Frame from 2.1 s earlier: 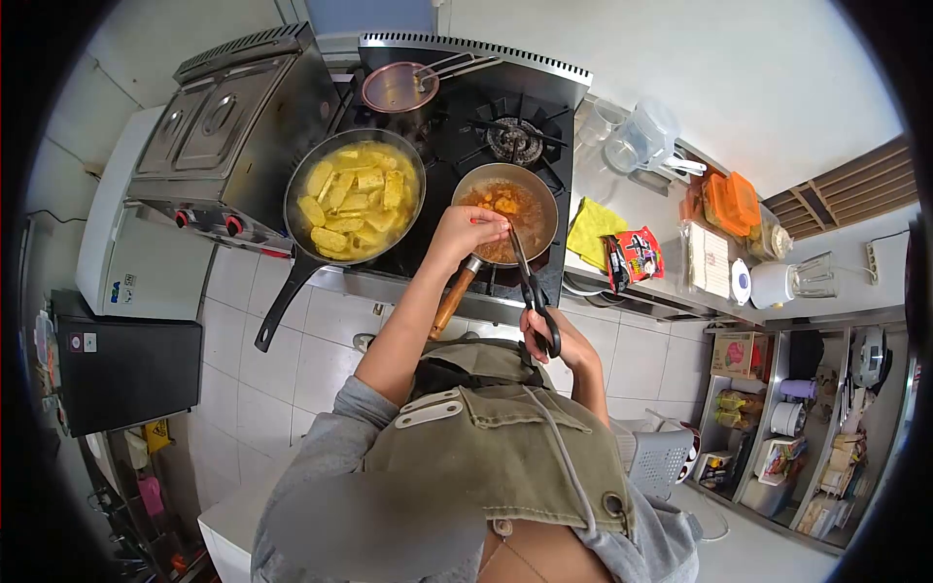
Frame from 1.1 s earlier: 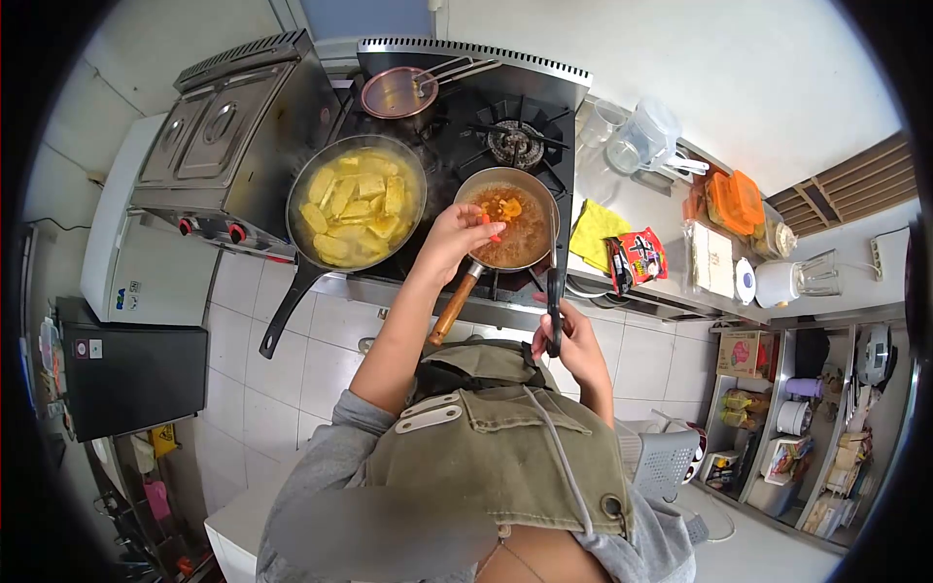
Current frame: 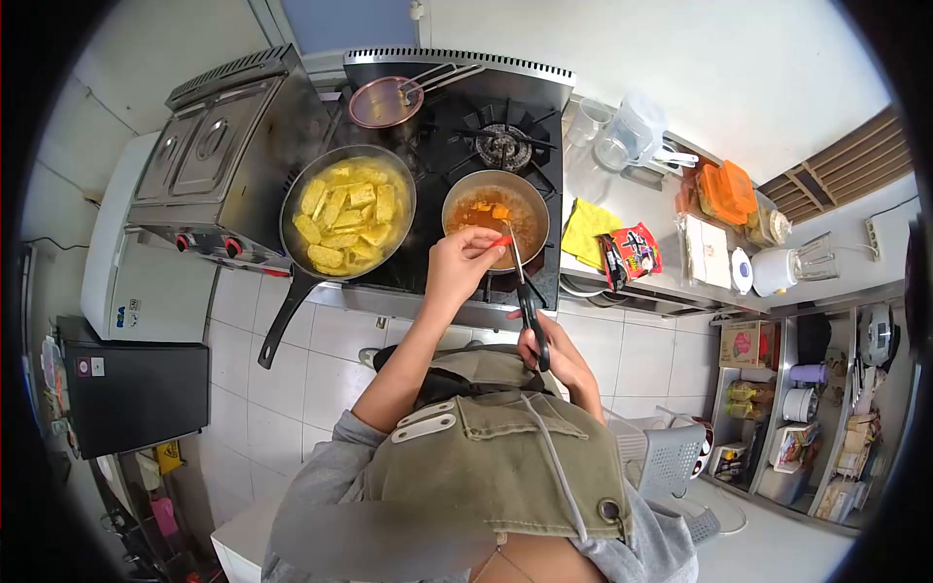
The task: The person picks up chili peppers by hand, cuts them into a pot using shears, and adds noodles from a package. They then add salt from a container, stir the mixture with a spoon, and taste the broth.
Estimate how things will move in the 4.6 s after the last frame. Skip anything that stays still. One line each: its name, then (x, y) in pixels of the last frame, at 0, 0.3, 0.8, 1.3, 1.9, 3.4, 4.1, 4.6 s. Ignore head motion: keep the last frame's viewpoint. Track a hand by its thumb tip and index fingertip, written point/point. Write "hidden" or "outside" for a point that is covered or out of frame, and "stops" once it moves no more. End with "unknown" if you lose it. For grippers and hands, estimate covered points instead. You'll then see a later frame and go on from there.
left hand: (497, 251)/(496, 237) (495, 250)/(494, 237) (494, 245)/(494, 232) (491, 237)/(489, 226) stops
right hand: (520, 333)/(511, 320) (523, 326)/(508, 319) (523, 315)/(505, 317) (523, 318)/(512, 313) (522, 315)/(506, 312) (521, 310)/(505, 310) (518, 310)/(509, 315) (522, 320)/(511, 322)

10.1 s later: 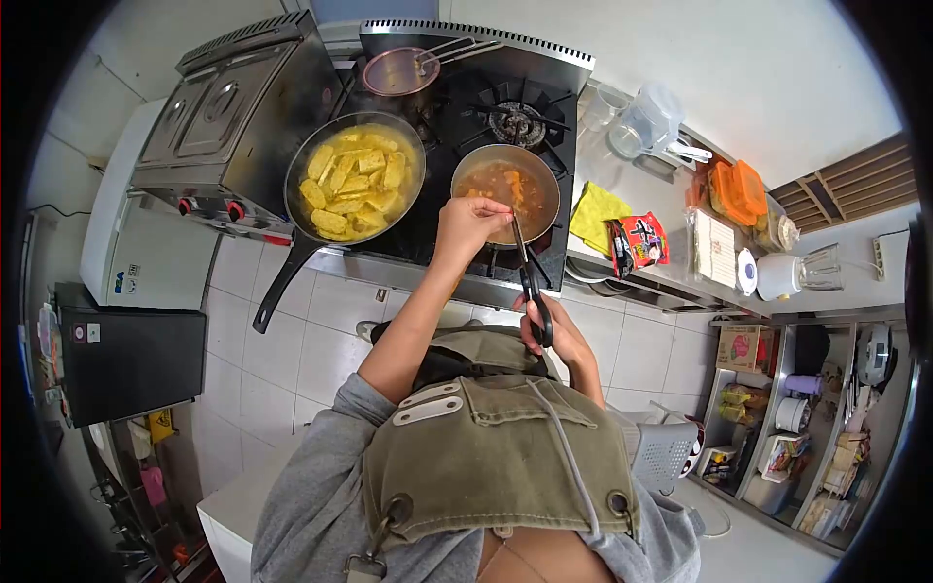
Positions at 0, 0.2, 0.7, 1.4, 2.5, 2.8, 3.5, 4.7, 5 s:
black kitchen shears: (529, 280) (531, 281) (531, 276) (530, 274) (529, 271) (529, 269) (531, 273) (550, 271) (572, 276)
left hand: (507, 217)/(505, 211) (508, 219)/(506, 213) (506, 215)/(502, 209) (508, 213)/(506, 207) (505, 210)/(503, 204) (504, 205)/(502, 200) (505, 210)/(503, 205) (487, 196)/(489, 183) (453, 216)/(454, 203)
right hand: (527, 300)/(518, 310) (530, 301)/(520, 312) (530, 296)/(525, 313) (529, 296)/(521, 308) (527, 290)/(520, 307) (524, 294)/(524, 308) (531, 295)/(524, 308) (553, 292)/(537, 300) (561, 297)/(553, 278)

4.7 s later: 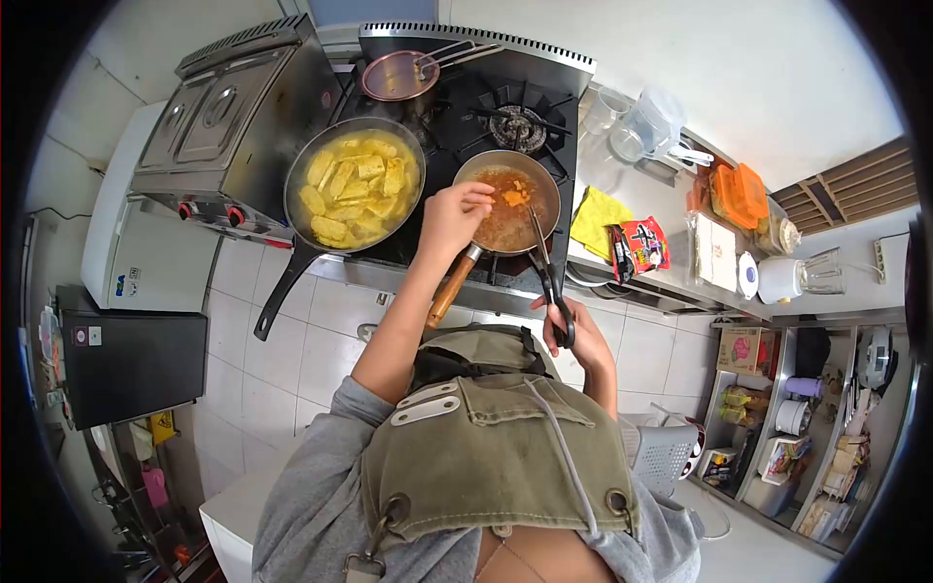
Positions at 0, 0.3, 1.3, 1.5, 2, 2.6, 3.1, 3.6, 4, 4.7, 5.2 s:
black kitchen shears: (550, 281) (572, 285) (170, 403) (171, 457) (230, 551) hidden hidden hidden hidden hidden hidden
red instant noodle package: (640, 248) (640, 248) (640, 248) (640, 248) (640, 248) (640, 248) (640, 248) (634, 250) (648, 242) (519, 223) (441, 208)
left hand: (487, 205)/(489, 192) (452, 226)/(454, 212) (290, 442)/(297, 440) (293, 460)/(299, 458) (348, 499)/(352, 498) (403, 417)/(414, 412) (446, 385)/(463, 383) (553, 343)/(558, 333) (558, 312)/(564, 302) (456, 218)/(479, 211) (388, 204)/(399, 211)
right hand: (553, 303)/(537, 310) (561, 307)/(553, 287) (187, 419)/(174, 391) (181, 457)/(171, 446) (220, 535)/(218, 541) (333, 537)/(353, 546) (581, 357)/(592, 346) (661, 243)/(675, 239) (658, 237)/(663, 232) (582, 208)/(575, 199) (549, 185)/(551, 180)

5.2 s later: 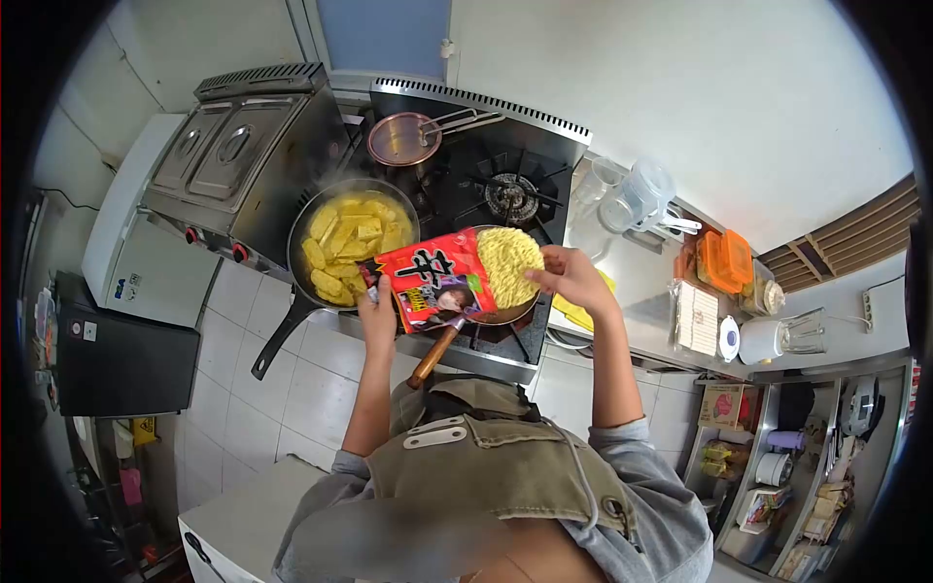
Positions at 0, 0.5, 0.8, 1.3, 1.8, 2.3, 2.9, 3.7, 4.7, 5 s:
red instant noodle package: (430, 281) (399, 270) (420, 255) (511, 256) (468, 250) (635, 320) (615, 321) (636, 315) stops
round instant noodle block: (509, 265) (492, 282) stops
long metal spoon: hidden hidden hidden hidden hidden (691, 228) (695, 219) (691, 228) (709, 222) (711, 225)
left hand: (382, 275)/(392, 281) (342, 276)/(360, 273) (358, 250)/(378, 248) (504, 255)/(493, 228) (446, 250)/(426, 238) (638, 315)/(630, 312) (611, 327)/(584, 318) (669, 271)/(668, 256) (677, 233)/(663, 219) (666, 236)/(656, 224)
right hand: (528, 273)/(531, 267) (523, 263)/(532, 244) (600, 331)/(607, 317) (601, 409)/(615, 399) (643, 382)/(651, 371) (713, 286)/(709, 282) (695, 224)/(695, 229) (695, 239)/(697, 245) (713, 232)/(714, 240) (707, 232)/(709, 236)

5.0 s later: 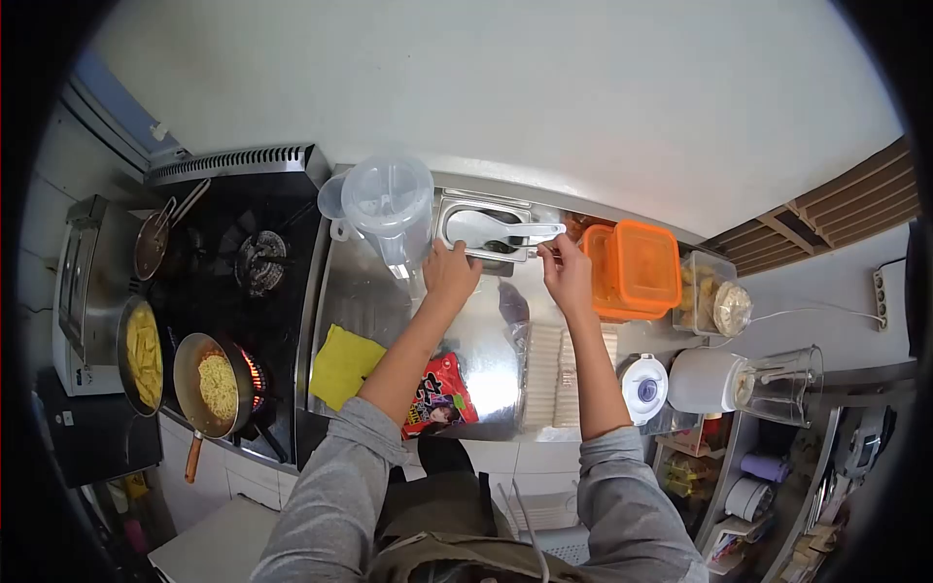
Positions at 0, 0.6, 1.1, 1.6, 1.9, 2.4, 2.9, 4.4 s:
long metal spoon: (525, 245) (531, 262) (543, 397) (539, 412) (585, 391) (609, 390) (540, 402) (153, 444)
yellow cleaning cloth: (344, 366) (344, 366) (341, 367) (433, 316) (473, 298) (409, 327) (393, 329) (219, 453)
left hand: (478, 263)/(463, 244) (458, 278)/(439, 258) (359, 372)/(354, 356) (456, 320)/(452, 293) (496, 293)/(492, 269) (429, 321)/(423, 295) (420, 326)/(416, 299) (244, 507)/(246, 504)
right hand: (546, 247)/(552, 253) (564, 285)/(565, 286) (560, 420)/(555, 413) (548, 457)/(545, 458) (574, 445)/(573, 440) (599, 448)/(598, 450) (517, 431)/(514, 422) (197, 444)/(195, 437)

